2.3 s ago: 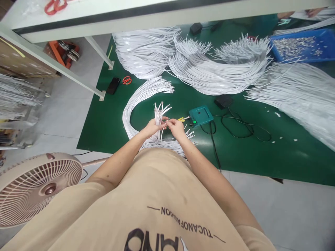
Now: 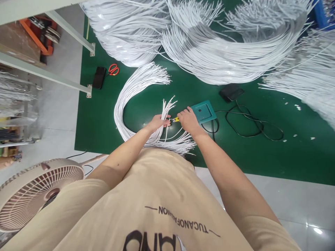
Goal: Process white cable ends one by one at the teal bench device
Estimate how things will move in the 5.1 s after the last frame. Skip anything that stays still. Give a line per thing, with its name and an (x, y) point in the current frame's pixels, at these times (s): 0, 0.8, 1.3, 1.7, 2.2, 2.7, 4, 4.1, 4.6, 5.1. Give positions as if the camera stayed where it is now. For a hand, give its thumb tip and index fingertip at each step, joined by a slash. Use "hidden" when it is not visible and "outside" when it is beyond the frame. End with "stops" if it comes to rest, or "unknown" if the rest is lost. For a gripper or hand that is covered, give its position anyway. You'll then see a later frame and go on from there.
curved bundle of white cables: (118, 114) (118, 114) (119, 113) (118, 116) (116, 120) (112, 127) stops
left hand: (171, 122)/(170, 117) (175, 125)/(173, 122) (174, 124)/(171, 121) (168, 122)/(165, 115) (164, 127)/(162, 122) (156, 129)/(150, 125) (158, 134)/(150, 131) stops
right hand: (182, 117)/(179, 118) (182, 117)/(179, 117) (189, 112)/(191, 102) (160, 137)/(161, 138) (164, 127)/(164, 127) (155, 132)/(156, 136) (157, 128)/(157, 128) (158, 129)/(157, 126) (156, 128)/(159, 127) (161, 126)/(161, 127)

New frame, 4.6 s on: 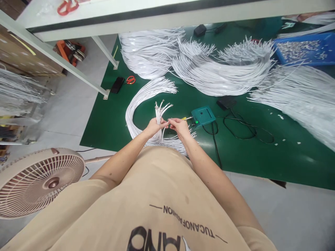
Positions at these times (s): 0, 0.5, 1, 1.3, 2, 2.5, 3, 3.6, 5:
curved bundle of white cables: (129, 117) (130, 116) (131, 115) (132, 113) (134, 110) (133, 110) (134, 110) (136, 110) (128, 117)
left hand: (170, 124)/(161, 123) (170, 124)/(162, 123) (169, 125)/(170, 118) (169, 125)/(171, 120) (178, 123)/(178, 120) (179, 125)/(178, 123) (179, 125)/(177, 122) (174, 119)/(171, 115) (169, 125)/(163, 122)
right hand: (168, 120)/(169, 120) (171, 120)/(171, 121) (169, 121)/(168, 122) (171, 123)/(171, 124) (186, 119)/(184, 120) (186, 120)/(185, 122) (193, 114)/(194, 106) (168, 136)/(167, 138) (165, 120)/(167, 121)

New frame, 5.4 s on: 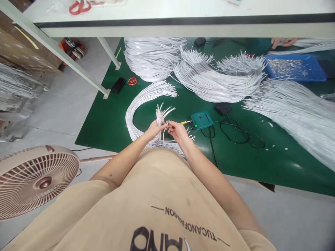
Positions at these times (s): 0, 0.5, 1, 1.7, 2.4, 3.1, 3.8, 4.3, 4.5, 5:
curved bundle of white cables: (129, 119) (129, 119) (130, 119) (131, 117) (131, 117) (134, 112) stops
left hand: (169, 125)/(164, 124) (169, 126)/(163, 123) (170, 127)/(164, 125) (170, 126)/(165, 125) (170, 127)/(171, 120) (174, 126)/(173, 122) (177, 126)/(177, 123) stops
right hand: (169, 121)/(168, 122) (169, 121)/(168, 123) (171, 120)/(168, 120) (171, 120)/(170, 121) (171, 124)/(172, 125) (176, 123)/(175, 124) (186, 123)/(184, 123) (178, 121)/(178, 124) (180, 121)/(180, 123) (185, 123)/(182, 121)

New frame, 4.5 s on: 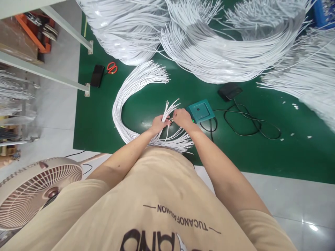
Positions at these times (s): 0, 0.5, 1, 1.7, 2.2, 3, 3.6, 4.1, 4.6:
curved bundle of white cables: (117, 112) (116, 112) (117, 112) (116, 114) (115, 117) (112, 123) (111, 124) stops
left hand: (171, 122)/(169, 118) (171, 123)/(170, 118) (173, 124)/(171, 120) (169, 122)/(168, 117) (165, 120)/(163, 122) (158, 130)/(158, 122) (159, 132)/(157, 123) (159, 131)/(158, 124) (160, 129)/(158, 128)
right hand: (174, 115)/(174, 116) (179, 117)/(176, 115) (179, 116)/(177, 116) (175, 118)/(175, 113) (162, 140)/(163, 139) (158, 122)/(160, 124) (157, 121)/(161, 123) (159, 122)/(160, 124) (160, 125)/(157, 119)

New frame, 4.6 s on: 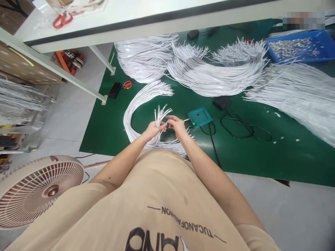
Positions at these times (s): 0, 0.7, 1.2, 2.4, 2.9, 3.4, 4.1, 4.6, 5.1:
left hand: (168, 125)/(166, 126) (168, 124)/(164, 124) (169, 126)/(169, 120) (178, 127)/(175, 125) (174, 124)/(172, 121) (169, 123)/(167, 120) (164, 121)/(164, 120) (165, 124)/(160, 121) (165, 126)/(161, 120)
right hand: (168, 121)/(166, 118) (169, 118)/(168, 120) (169, 124)/(169, 126) (185, 118)/(183, 115) (182, 117)/(183, 113) (168, 139)/(167, 141) (163, 126)/(164, 128) (161, 121)/(163, 123) (164, 123)/(164, 123)

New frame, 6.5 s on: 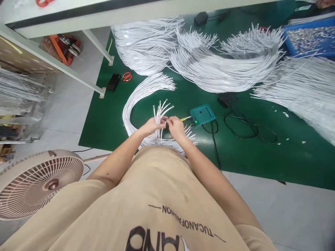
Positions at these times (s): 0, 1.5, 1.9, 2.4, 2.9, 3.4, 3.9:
left hand: (167, 126)/(167, 119) (179, 126)/(176, 122) (176, 126)/(174, 122) (172, 122)/(171, 119) (170, 125)/(168, 122) (163, 122)/(156, 121) (165, 125)/(157, 122)
right hand: (168, 120)/(166, 123) (184, 118)/(183, 118) (191, 114)/(194, 105) (167, 139)/(167, 140) (168, 117)/(168, 120) (162, 128)/(161, 131) (171, 112)/(171, 114)

